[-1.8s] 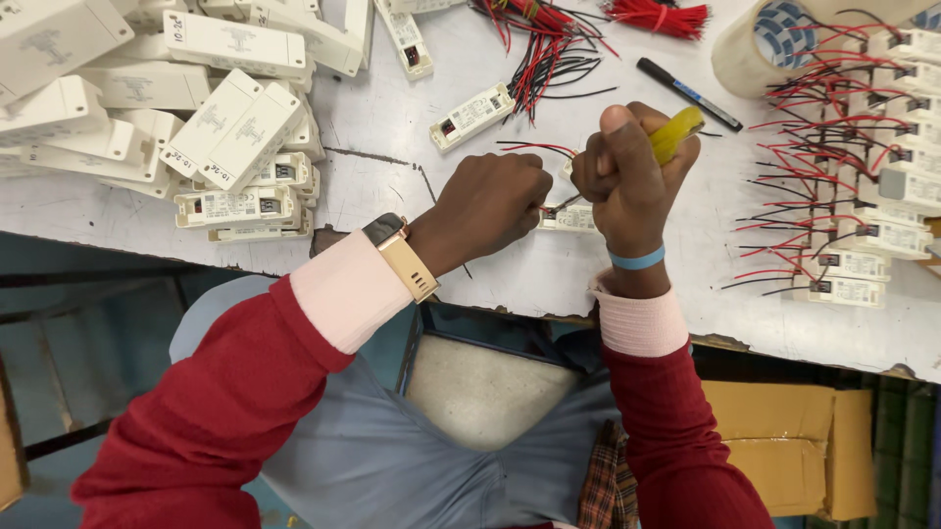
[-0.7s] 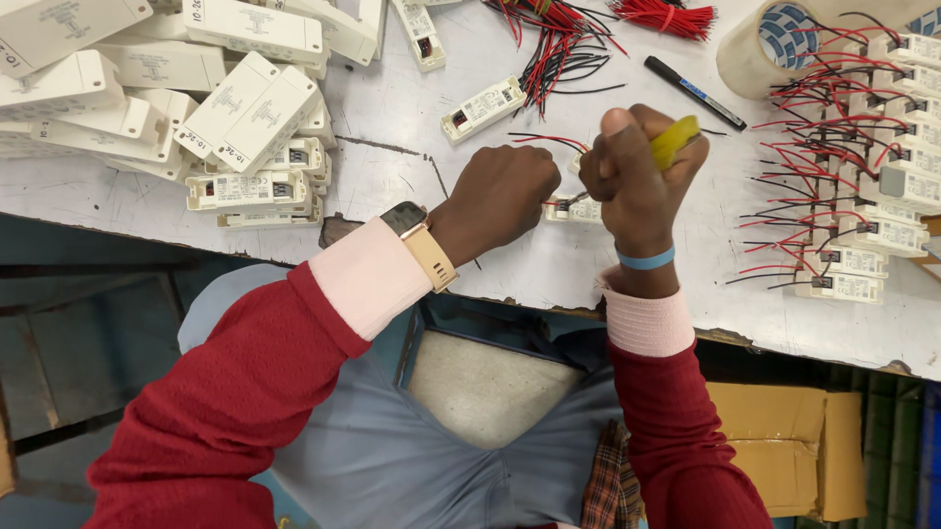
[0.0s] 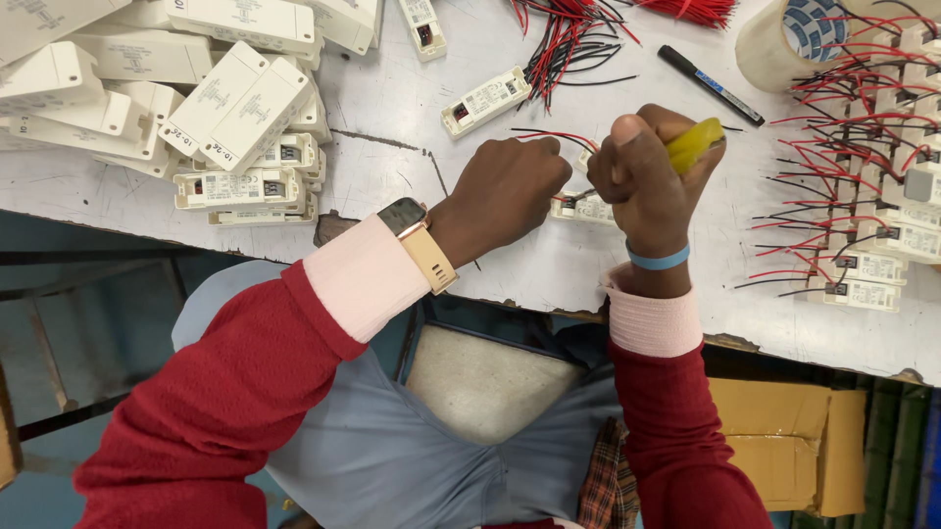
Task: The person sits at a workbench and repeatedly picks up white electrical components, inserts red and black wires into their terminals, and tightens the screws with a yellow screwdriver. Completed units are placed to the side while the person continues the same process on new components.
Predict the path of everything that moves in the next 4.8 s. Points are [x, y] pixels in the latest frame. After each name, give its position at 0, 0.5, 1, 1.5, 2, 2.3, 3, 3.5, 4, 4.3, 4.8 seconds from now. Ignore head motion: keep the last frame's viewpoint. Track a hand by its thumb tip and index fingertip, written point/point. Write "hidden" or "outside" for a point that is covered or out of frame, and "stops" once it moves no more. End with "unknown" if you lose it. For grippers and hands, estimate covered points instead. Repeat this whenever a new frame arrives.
yellow screwdriver: [670, 154] [679, 155] [716, 102] [668, 129] [648, 163] [704, 127] [661, 175] [651, 171] [643, 174] [706, 191] [699, 186]
short red wire: [559, 197] [569, 202] [552, 205] [521, 216] [521, 216] hidden hidden hidden hidden hidden [557, 199]
short black wire: hidden hidden hidden [599, 108] [581, 179] [550, 201] [547, 203] [551, 199] [554, 202] stops
left hand: [542, 186]/[543, 188] [554, 194]/[546, 193] [543, 197]/[530, 185] [551, 120]/[544, 110] [566, 174]/[556, 174] [534, 195]/[530, 197] [526, 189]/[523, 195] [529, 189]/[527, 193] [536, 189]/[531, 196] [548, 202]/[531, 194] [533, 184]/[535, 182]
right hand: [628, 122]/[649, 175] [647, 121]/[663, 165] [684, 95]/[680, 109] [649, 129]/[657, 113] [591, 179]/[599, 161] [668, 126]/[679, 143] [741, 153]/[643, 192] [721, 143]/[630, 187] [716, 154]/[633, 183] [819, 175]/[706, 204] [674, 168]/[701, 150]

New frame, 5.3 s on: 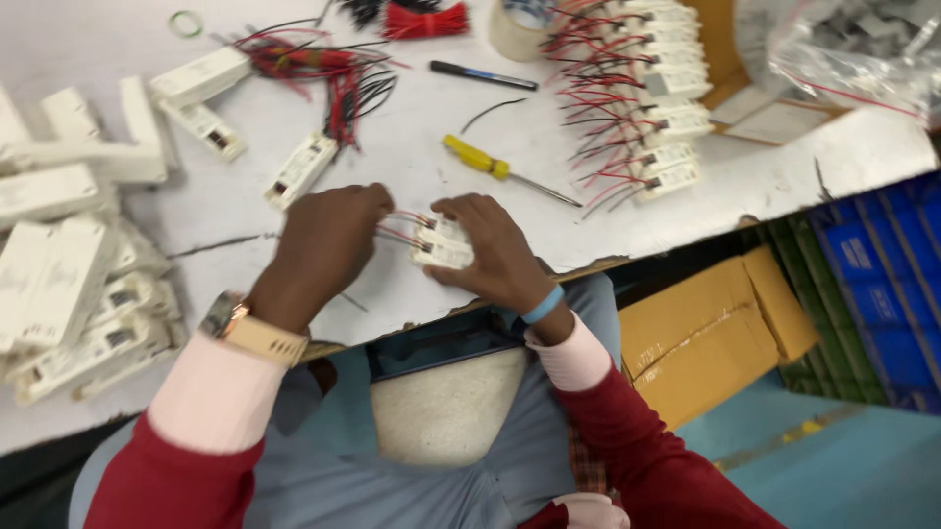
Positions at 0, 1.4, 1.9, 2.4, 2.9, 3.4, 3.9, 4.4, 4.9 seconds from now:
white LED driver: [444, 254] [676, 153] [673, 155] [675, 156] [673, 155] [658, 159] stops
white LED driver with red and black leads: [448, 232] [668, 128] [658, 128] stops
white LED driver: [300, 170] [300, 170] [300, 170] [300, 170] [300, 170] [298, 180] [376, 250] [406, 246] [407, 244]
short red wire: [397, 232] [614, 171] [612, 171] [613, 170] [611, 168] hidden hidden hidden hidden
left hand: [364, 227]/[384, 214] [378, 237]/[368, 222] [376, 241]/[367, 224] [377, 244]/[371, 222] [379, 246]/[372, 225] [297, 201]/[289, 171] [373, 236]/[368, 207] [329, 182]/[320, 173] [321, 224]/[300, 200]
right hand: [434, 270]/[439, 210] [686, 153]/[686, 146] [674, 172]/[688, 154] [653, 168]/[710, 134] [633, 175]/[716, 139] [581, 227]/[599, 222] [381, 276]/[379, 234] [390, 270]/[395, 246] [392, 264]/[390, 236]

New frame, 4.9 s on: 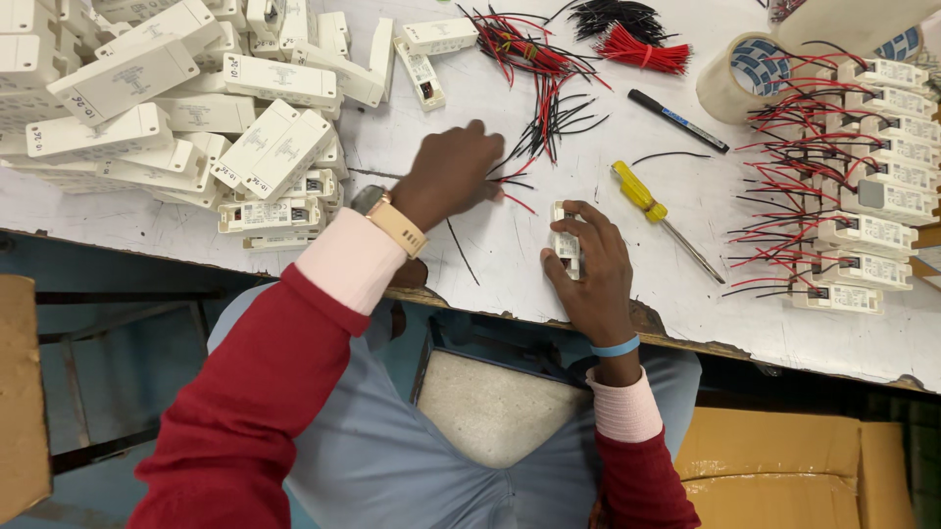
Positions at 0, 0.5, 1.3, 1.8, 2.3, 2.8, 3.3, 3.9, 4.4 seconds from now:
yellow screwdriver: [657, 213] [657, 213] [657, 213] [659, 217] [721, 182] [659, 177] [647, 187] [646, 190] [658, 191]
short red wire: [512, 184] [521, 188] [544, 172] [541, 212] [540, 229] stops
left hand: [494, 190]/[488, 162] [499, 192]/[494, 186] [516, 177]/[530, 174] [535, 218]/[533, 212] [532, 236]/[525, 232] stops
right hand: [546, 252]/[558, 227] [579, 253]/[576, 217] [576, 256]/[564, 222] [635, 230]/[650, 192] [710, 153]/[687, 170] [611, 137]/[613, 184] [596, 143]/[602, 190] [597, 144]/[604, 192] [602, 145]/[611, 193]

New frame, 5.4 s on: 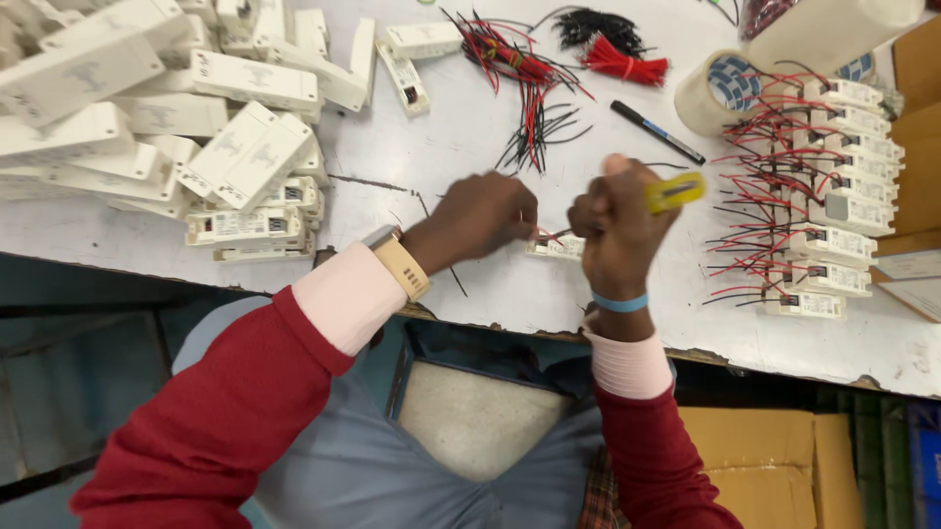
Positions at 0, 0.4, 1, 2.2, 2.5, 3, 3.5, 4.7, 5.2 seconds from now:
yellow screwdriver: [641, 204] [585, 149] [645, 157] [651, 209] [631, 209] [628, 188] [592, 217] [576, 220] [576, 220]
white LED driver: [563, 247] [563, 247] [563, 247] [563, 247] [563, 247] [563, 247] [554, 252] [869, 277] [876, 265]
short red wire: [538, 232] [513, 227] [513, 227] hidden hidden hidden [531, 236] [796, 261] hidden
short black wire: hidden [482, 196] [527, 141] [544, 241] [543, 243] [533, 240] [532, 226] [512, 148] [509, 180]
short red wire: hidden [485, 138] hidden [470, 160] stops
left hand: [529, 234]/[523, 230] [480, 152]/[472, 144] [527, 152]/[542, 130] [533, 246]/[520, 238] [528, 242]/[521, 239] [527, 246]/[524, 244] [526, 234]/[522, 228] [510, 162]/[509, 150] [502, 199]/[487, 193]
right hand: [621, 163]/[618, 208] [549, 156]/[576, 152] [610, 171]/[613, 174] [644, 177]/[623, 218] [605, 175]/[605, 220] [617, 151]/[602, 194] [570, 222]/[579, 193] [852, 295]/[889, 275] [850, 236]/[875, 255]

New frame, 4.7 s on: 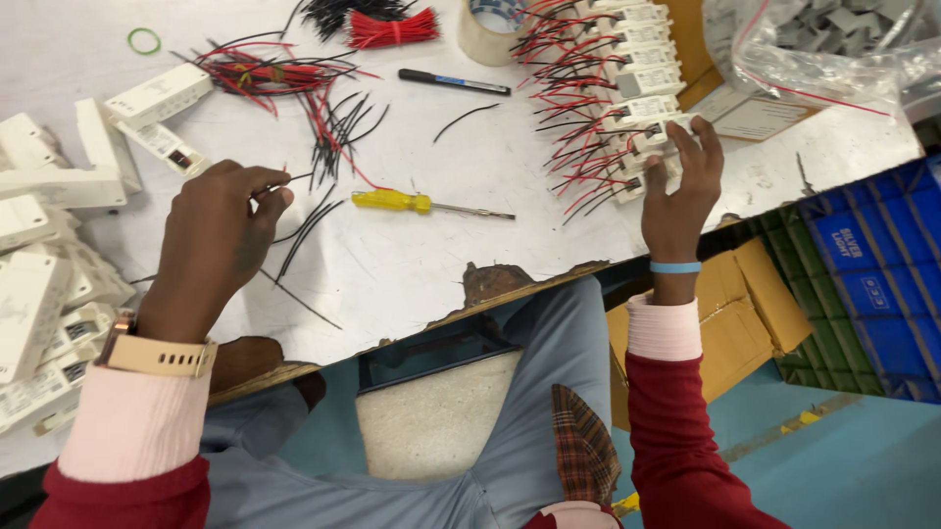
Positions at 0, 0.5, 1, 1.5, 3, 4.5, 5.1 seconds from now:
white LED driver: [657, 135] [659, 121] [676, 127] [658, 123] stops
white LED driver: [165, 150] [165, 150] [165, 150] [165, 150] [281, 202] [377, 276] [394, 251]
white LED driver: [159, 96] [159, 96] [159, 96] [159, 96] [261, 115] [379, 252] [381, 228]
short black wire: [287, 179] [304, 210] [303, 215] [285, 241] [160, 328] stops
short red wire: [267, 206] [267, 206] [267, 206] [267, 206] [267, 206] [267, 206] [291, 190]
left hand: [290, 195]/[286, 183] [310, 232]/[295, 232] [311, 238]/[299, 227] [304, 248]/[303, 232] [255, 184]/[231, 155] [367, 297]/[330, 218] [279, 196]/[266, 202]
right hand: [657, 156]/[671, 125] [627, 107]/[655, 112] [652, 108]/[676, 101] [389, 239]/[391, 199] [387, 250]/[390, 205] [363, 294]/[370, 250] [395, 253]/[377, 217]

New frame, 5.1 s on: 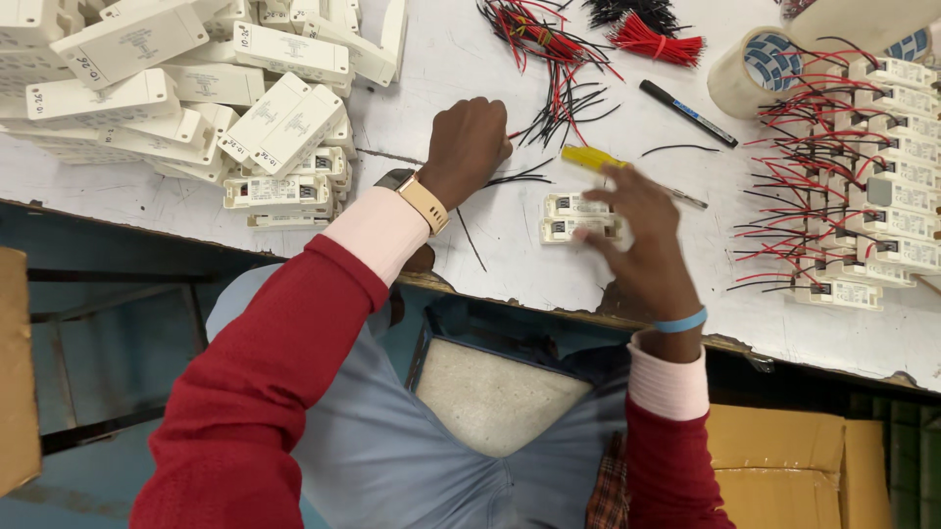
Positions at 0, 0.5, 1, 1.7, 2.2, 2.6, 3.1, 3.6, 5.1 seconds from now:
yellow screwdriver: [622, 170] [631, 161] [699, 160] [630, 118] [633, 111] [622, 117] [774, 182] [746, 168] [651, 99]
short red wire: [513, 137] [515, 142] [553, 189] [553, 196] [557, 196] [556, 196] [524, 192] [524, 192] hidden
left hand: [500, 137]/[489, 136] [499, 146]/[491, 140] [554, 196]/[547, 190] [549, 202]/[540, 195] [550, 201]/[541, 193] [550, 199]/[539, 192] [535, 137]/[523, 125] [535, 154]/[530, 143] [539, 194]/[536, 195]
right hand: [583, 231]/[590, 193] [628, 175]/[633, 152] [743, 118]/[705, 152] [651, 83]/[647, 133] [637, 90]/[637, 130] [623, 92]/[627, 140] [745, 122]/[746, 178] [733, 109]/[721, 169] [637, 81]/[628, 134]

